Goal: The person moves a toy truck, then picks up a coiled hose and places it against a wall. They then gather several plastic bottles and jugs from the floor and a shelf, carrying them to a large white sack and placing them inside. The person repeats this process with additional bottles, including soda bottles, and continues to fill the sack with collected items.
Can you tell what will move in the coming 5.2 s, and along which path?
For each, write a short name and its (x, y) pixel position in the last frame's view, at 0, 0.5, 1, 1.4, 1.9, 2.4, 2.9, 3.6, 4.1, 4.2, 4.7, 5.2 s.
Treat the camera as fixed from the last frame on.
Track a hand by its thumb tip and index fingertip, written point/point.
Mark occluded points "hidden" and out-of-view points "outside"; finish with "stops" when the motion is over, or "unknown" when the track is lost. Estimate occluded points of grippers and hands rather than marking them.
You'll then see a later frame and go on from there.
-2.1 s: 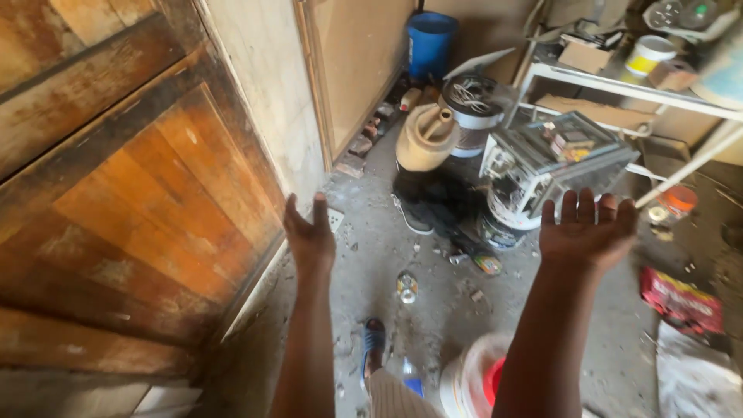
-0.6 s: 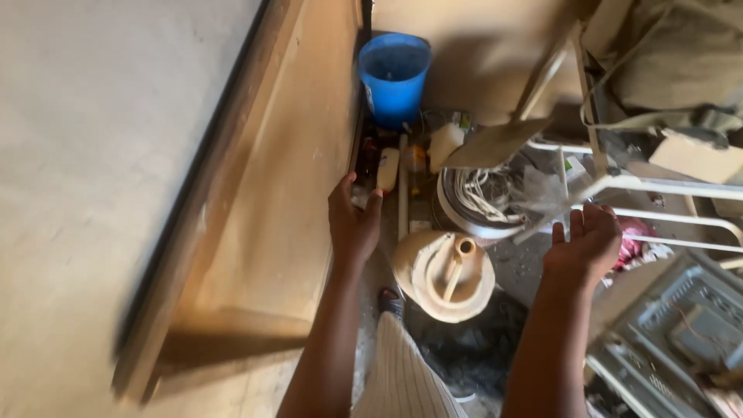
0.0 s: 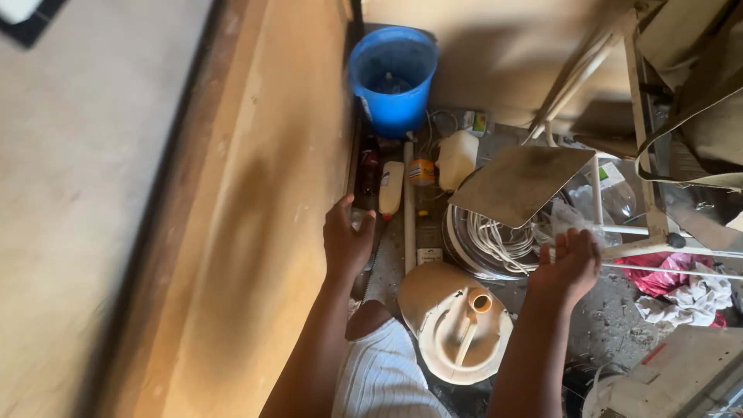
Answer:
cream plastic jug with red cap: (391, 188) (391, 188) (391, 188) (391, 188) (391, 188) (386, 190) (377, 186) (365, 172) (370, 170) (368, 162) (347, 62) (508, 73)
clear cooking oil bottle with green cap: (428, 238) (428, 238) (428, 238) (428, 238) (423, 245) (427, 250) (412, 181) (388, 159) (394, 155) (397, 144) (403, 30) (648, 73)
clear bottle with orange label and yellow cap: (423, 181) (423, 181) (423, 181) (423, 181) (423, 181) (423, 181) (423, 181) (428, 182) (424, 180) (424, 180) (487, 91) outside
left hand: (370, 213)/(348, 196) (409, 227)/(397, 214) (389, 235)/(377, 228) (386, 236)/(374, 229) (394, 223)/(381, 214) (377, 191)/(368, 196) (397, 196)/(390, 184) (402, 186)/(372, 168) (408, 182)/(378, 168) (410, 172)/(377, 159) (426, 72)/(385, 61) (641, 126)/(573, 57)
right hand: (585, 235)/(589, 230) (484, 225)/(489, 219) (426, 222)/(440, 217) (428, 247)/(442, 241) (420, 240)/(441, 222) (427, 240)/(438, 228) (421, 193)/(429, 179) (432, 215)/(440, 214) (422, 218)/(437, 214) (432, 208)/(445, 204) (488, 116)/(510, 127) outside

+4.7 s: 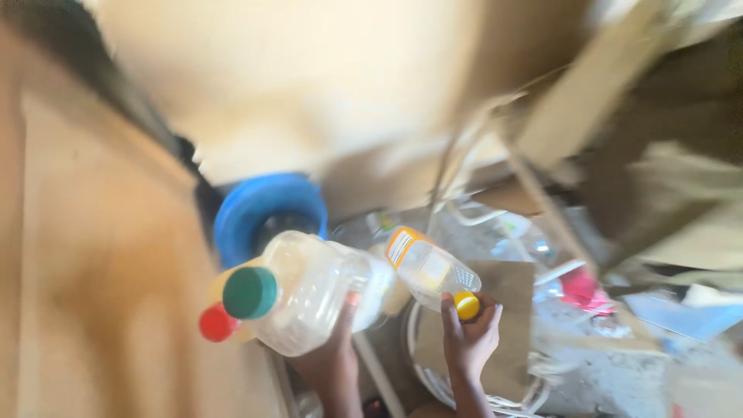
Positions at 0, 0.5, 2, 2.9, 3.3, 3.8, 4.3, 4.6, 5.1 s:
cream plastic jug with red cap: (226, 308) (530, 348) outside hidden hidden hidden hidden hidden hidden
clear cooking oil bottle with green cap: (311, 293) outside hidden hidden hidden hidden hidden hidden hidden
clear bottle with orange label and yellow cap: (431, 269) outside hidden hidden hidden hidden hidden hidden hidden
left hand: (358, 303)/(289, 298) outside/(652, 360) unknown
right hand: (447, 298)/(477, 298) outside unknown

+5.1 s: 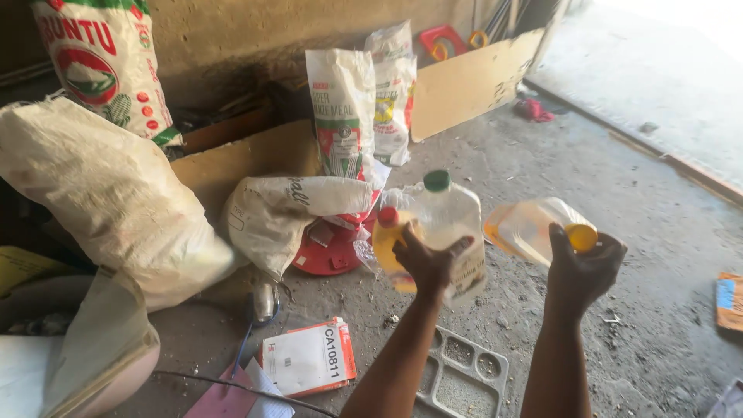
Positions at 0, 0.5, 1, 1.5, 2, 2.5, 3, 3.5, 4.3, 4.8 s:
cream plastic jug with red cap: (394, 246) (352, 117) (457, 76) (456, 42) (384, 14) outside outside outside outside outside
clear cooking oil bottle with green cap: (449, 232) (385, 82) (492, 62) (484, 31) (398, 2) outside outside outside outside outside
clear bottle with orange label and yellow cap: (537, 230) (517, 108) (547, 61) (516, 18) outside outside outside outside outside (337, 43)
left hand: (467, 238)/(407, 223) (405, 86)/(358, 95) (504, 61)/(466, 62) (493, 30)/(461, 32) outside/(380, 12) outside outside outside outside outside
right hand: (555, 227)/(590, 239) (531, 105)/(553, 109) (557, 63)/(575, 61) (520, 16)/(533, 14) outside outside outside outside outside (356, 36)/(359, 44)

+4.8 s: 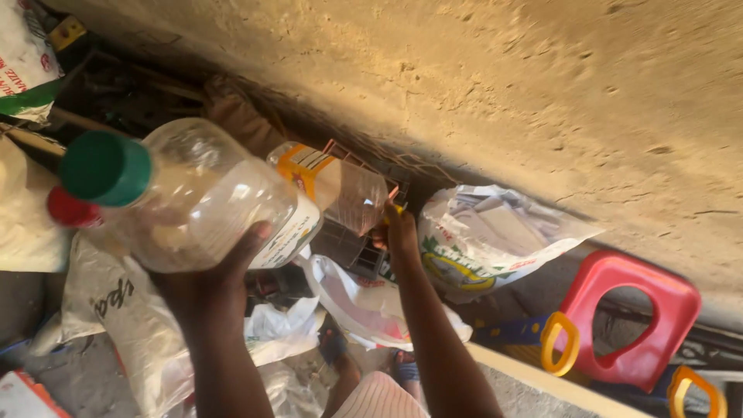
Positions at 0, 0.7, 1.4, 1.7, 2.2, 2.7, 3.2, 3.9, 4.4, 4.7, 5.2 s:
cream plastic jug with red cap: (93, 221) (147, 158) outside outside hidden outside outside outside outside outside outside
clear cooking oil bottle with green cap: (203, 200) (250, 149) outside outside hidden outside outside outside outside outside outside
clear bottle with orange label and yellow cap: (333, 187) (385, 170) (174, 200) (109, 306) outside outside outside outside outside outside outside
large plain white woven sack: (29, 209) (29, 209) (29, 209) (29, 209) (29, 209) (29, 209) (29, 209) (29, 209) (29, 209) (29, 209) outside
left hand: (265, 232)/(143, 202) (291, 190)/(184, 147) outside outside outside outside outside outside outside outside outside
right hand: (390, 202)/(384, 217) (406, 176)/(396, 183) (271, 231)/(265, 234) (177, 328)/(187, 324) outside outside outside outside outside outside outside

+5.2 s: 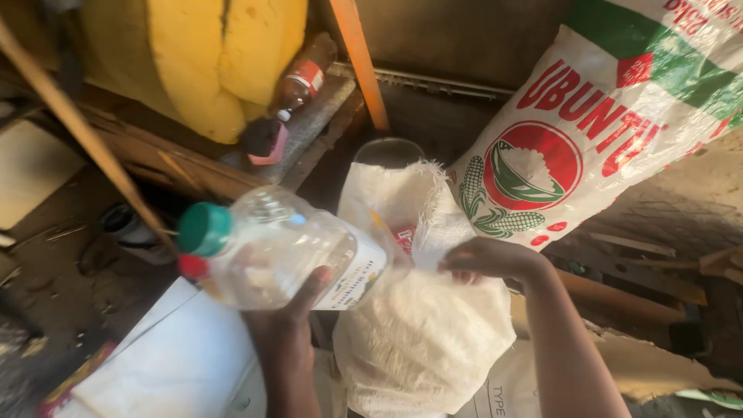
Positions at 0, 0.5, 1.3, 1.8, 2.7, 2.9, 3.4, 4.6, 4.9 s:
cream plastic jug with red cap: (215, 276) (340, 232) (478, 182) (451, 214) (461, 281) (475, 268) hidden hidden hidden
clear cooking oil bottle with green cap: (290, 253) (278, 222) (540, 226) (501, 234) (496, 262) (498, 245) (546, 245) hidden hidden
large plain white woven sack: (418, 296) (428, 300) (427, 322) (426, 314) (426, 303) (410, 288) (399, 255) (370, 253) (370, 253)
white woven sack with black lettering: (511, 389) (511, 389) (511, 389) (511, 389) (511, 389) (511, 389) outside (492, 397) outside
left hand: (328, 277)/(259, 244) (324, 247)/(257, 218) (530, 262)/(501, 181) (507, 251)/(479, 210) (498, 276)/(475, 275) (474, 285)/(468, 284) (544, 315)/(551, 296) outside outside
right hand: (458, 246)/(455, 254) (446, 307)/(451, 296) (611, 316)/(608, 315) (572, 300)/(576, 291) (537, 311)/(542, 307) (544, 278)/(552, 274) outside outside outside

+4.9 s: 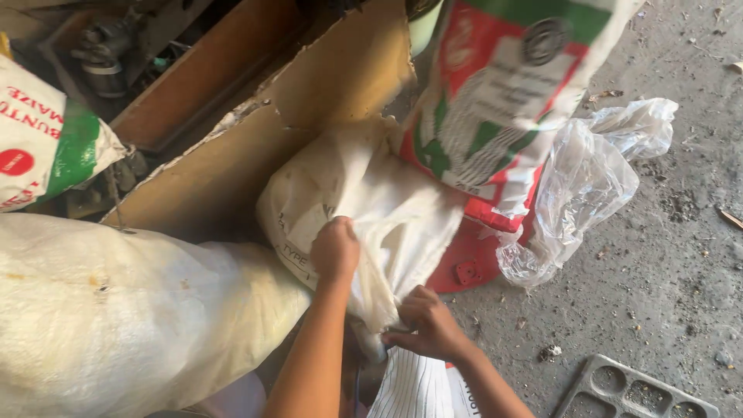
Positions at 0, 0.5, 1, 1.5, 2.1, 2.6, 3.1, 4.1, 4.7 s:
white woven sack with black lettering: (360, 221) (329, 252) (126, 312) (246, 325) (150, 337) (63, 394) (161, 284) (88, 257) outside
left hand: (346, 224)/(346, 223) (212, 264)/(233, 259) (39, 314)/(96, 282) (147, 318)/(116, 309) outside outside outside (105, 339)/(73, 247) outside/(32, 263)
right hand: (390, 336)/(408, 325) (435, 233)/(438, 237) (345, 98)/(370, 88) (406, 191)/(402, 150) (495, 143)/(544, 33) outside (27, 395)/(88, 308) outside/(241, 360) (104, 249)/(125, 183)

